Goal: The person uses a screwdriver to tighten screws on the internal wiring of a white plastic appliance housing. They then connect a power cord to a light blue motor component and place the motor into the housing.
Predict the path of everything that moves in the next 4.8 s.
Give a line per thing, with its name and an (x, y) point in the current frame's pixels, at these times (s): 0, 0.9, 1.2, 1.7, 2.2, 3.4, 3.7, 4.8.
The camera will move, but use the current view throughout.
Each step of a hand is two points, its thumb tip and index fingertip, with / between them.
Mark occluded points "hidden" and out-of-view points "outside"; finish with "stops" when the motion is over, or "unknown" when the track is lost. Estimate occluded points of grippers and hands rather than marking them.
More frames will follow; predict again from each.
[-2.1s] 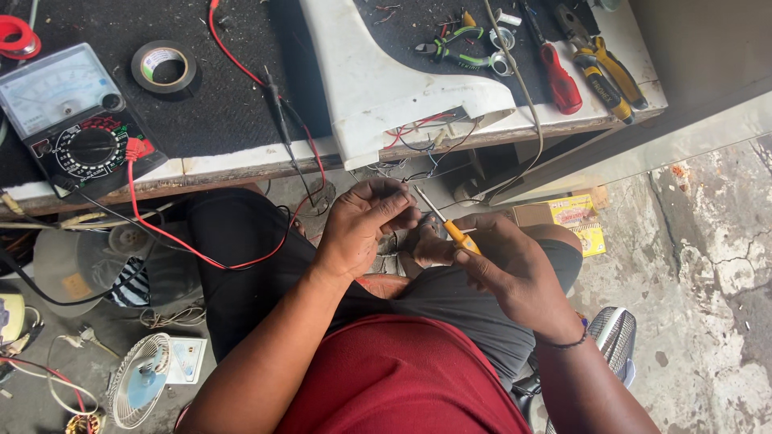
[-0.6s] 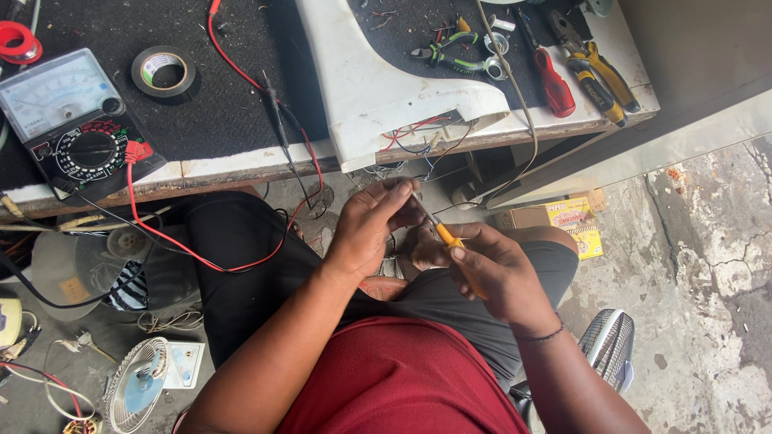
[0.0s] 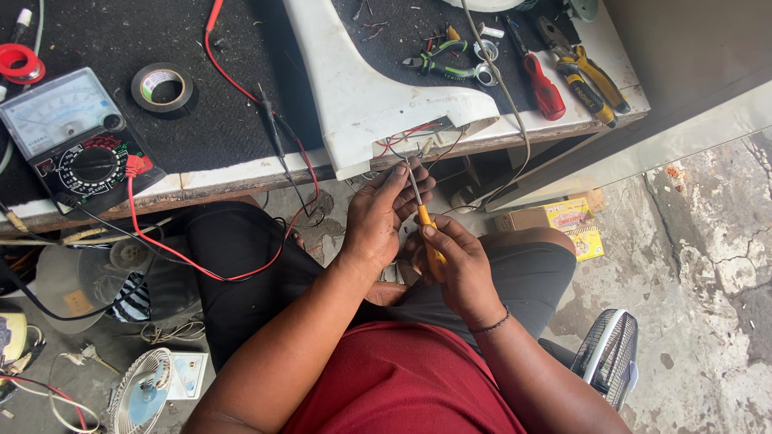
yellow-handled screwdriver: (426, 221) (439, 221) (439, 227) (428, 215) (420, 189) (416, 181) stops
white plastic fan housing: (368, 96) (368, 96) (368, 96) (350, 67) (348, 63) (346, 55) stops
left hand: (405, 169)/(415, 161) (391, 153)/(437, 64) (407, 140)/(446, 72) (407, 105)/(444, 69) (404, 104)/(445, 70) (399, 109)/(447, 71) stops
right hand: (425, 228)/(418, 221) (435, 232)/(431, 225) (435, 239)/(433, 231) (425, 226)/(422, 225) (416, 195)/(410, 192) (411, 187)/(414, 196) (410, 190)/(418, 196) (428, 185)/(408, 190)

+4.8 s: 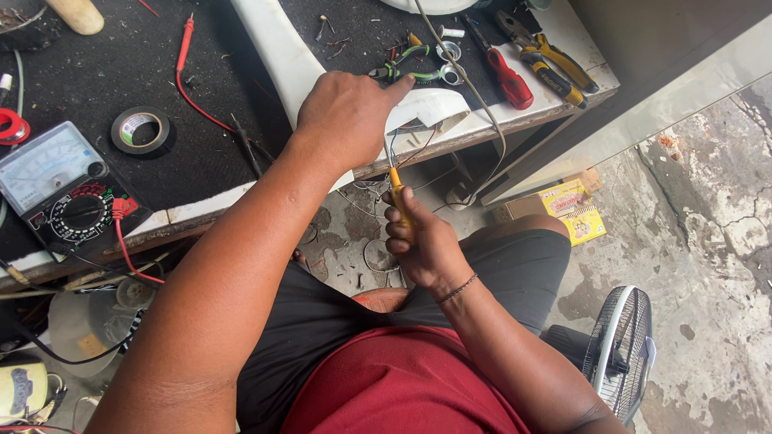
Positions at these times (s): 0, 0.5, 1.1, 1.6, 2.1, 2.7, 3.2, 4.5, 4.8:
yellow-handled screwdriver: (397, 184) (397, 188) (395, 186) (395, 178) (396, 179) (422, 200) (480, 108) (500, 77) (504, 83)
white plastic fan housing: (304, 77) (304, 78) (303, 78) (301, 76) (304, 75) (305, 75) (323, 126) (331, 68) (347, 97)
left hand: (369, 124)/(410, 80) (369, 124)/(410, 80) (369, 126)/(410, 81) (372, 128)/(410, 82) (381, 146)/(372, 113) (384, 144)/(375, 113) (380, 122)/(362, 103) (408, 81)/(367, 56) (420, 105)/(381, 72)
right hand: (407, 190)/(389, 198) (406, 184)/(392, 200) (394, 192)/(394, 200) (394, 188)/(388, 191) (401, 187)/(394, 190) (424, 215)/(417, 215) (451, 120)/(467, 109) (459, 85)/(479, 76) (462, 98)/(480, 76)

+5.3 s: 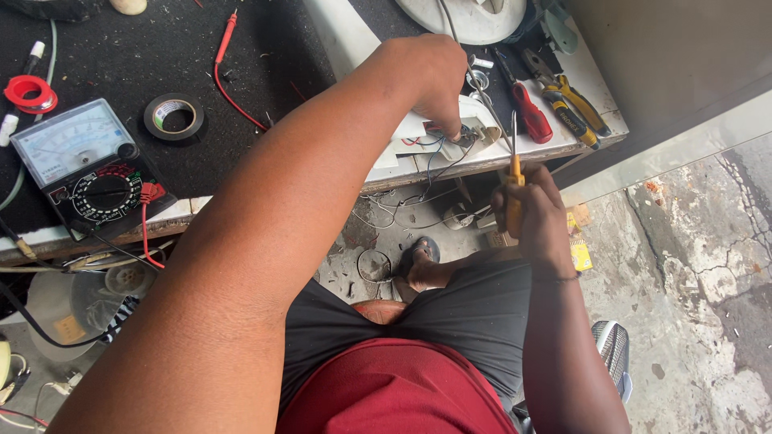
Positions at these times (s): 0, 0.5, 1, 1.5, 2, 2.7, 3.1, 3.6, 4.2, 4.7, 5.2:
yellow-handled screwdriver: (515, 175) (458, 196) (455, 196) (453, 192) (449, 188) (435, 187) (437, 187) (448, 188) stops
right hand: (512, 186)/(511, 179) (455, 209)/(450, 197) (453, 210)/(447, 198) (449, 205)/(443, 191) (443, 200)/(438, 183) (437, 195)/(432, 192) (429, 197)/(433, 192) (458, 186)/(443, 185) (461, 180)/(443, 190) (443, 189)/(442, 193) (443, 192)/(442, 196)

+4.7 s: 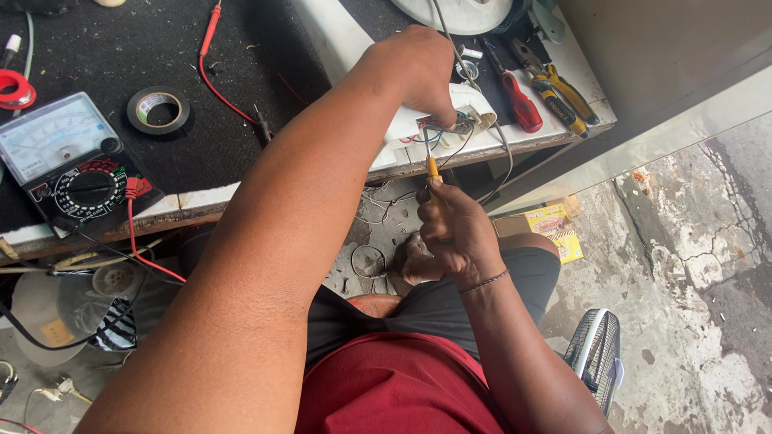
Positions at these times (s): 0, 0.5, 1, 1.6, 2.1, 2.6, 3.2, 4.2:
yellow-handled screwdriver: (434, 174) (436, 178) (450, 174) (454, 168) (452, 169) (446, 165) (444, 162) (438, 160)
white plastic fan housing: (350, 46) (350, 49) (357, 66) stops
right hand: (435, 182)/(433, 186) (434, 184)/(433, 189) (445, 188)/(453, 177) (463, 178)/(459, 181) (462, 175)/(450, 179) (450, 174)/(451, 173) (448, 172)/(447, 160) (430, 164)/(434, 151)

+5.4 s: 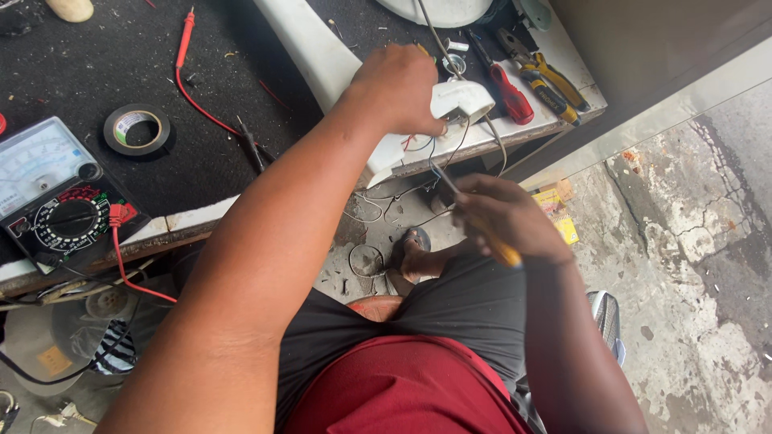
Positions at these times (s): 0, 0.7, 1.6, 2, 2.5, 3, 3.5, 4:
yellow-handled screwdriver: (474, 217) (402, 58) (357, 33) stops
white plastic fan housing: (339, 75) (291, 100) (317, 136) stops
gray power cord: (503, 152) (503, 152) (503, 152) (451, 210) (444, 232) (440, 253) (440, 267) (436, 273)
left hand: (440, 131)/(415, 102) (380, 184)/(370, 145) (325, 133)/(307, 93) (302, 273)/(308, 264) (352, 267)/(360, 253) (307, 226)/(323, 212) (354, 293)/(358, 269) (316, 292)/(317, 278)
right hand: (464, 192)/(460, 196) (400, 65)/(396, 54) (409, 239)/(407, 204) (378, 258)/(373, 252) (357, 292)/(355, 285) (354, 309)/(345, 306) (334, 258)/(334, 253) (313, 243)/(313, 237)

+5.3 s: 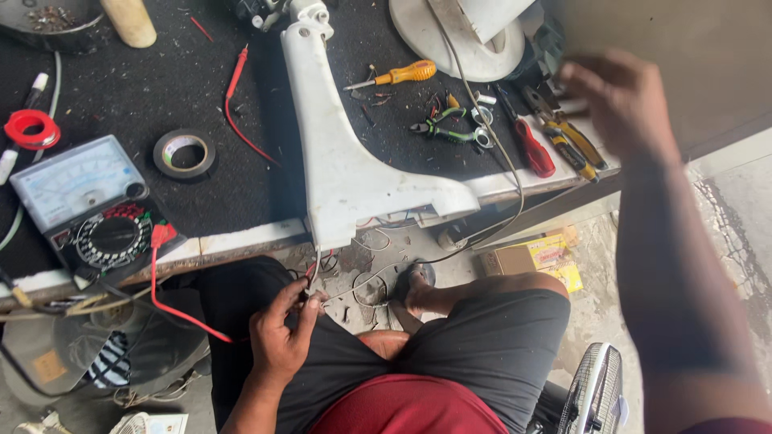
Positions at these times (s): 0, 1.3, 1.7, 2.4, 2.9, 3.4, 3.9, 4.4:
gray-green plastic mounting plate: (552, 51) (558, 172) (439, 307) (423, 306) (419, 308) (413, 302) (416, 286) (415, 281)
gray power cord: (446, 257) (511, 335) outside outside outside outside outside outside
left hand: (315, 302)/(311, 283) (322, 311)/(327, 282) (324, 319)/(323, 278) (329, 319)/(341, 293) (330, 320)/(340, 292) (334, 305)/(331, 280) stops
right hand: (562, 76)/(559, 69) (579, 268)/(641, 151) (489, 357)/(491, 265) (465, 342)/(460, 279) (458, 340)/(450, 280) (456, 332)/(453, 273) (482, 307)/(492, 244) (485, 278)/(485, 263)

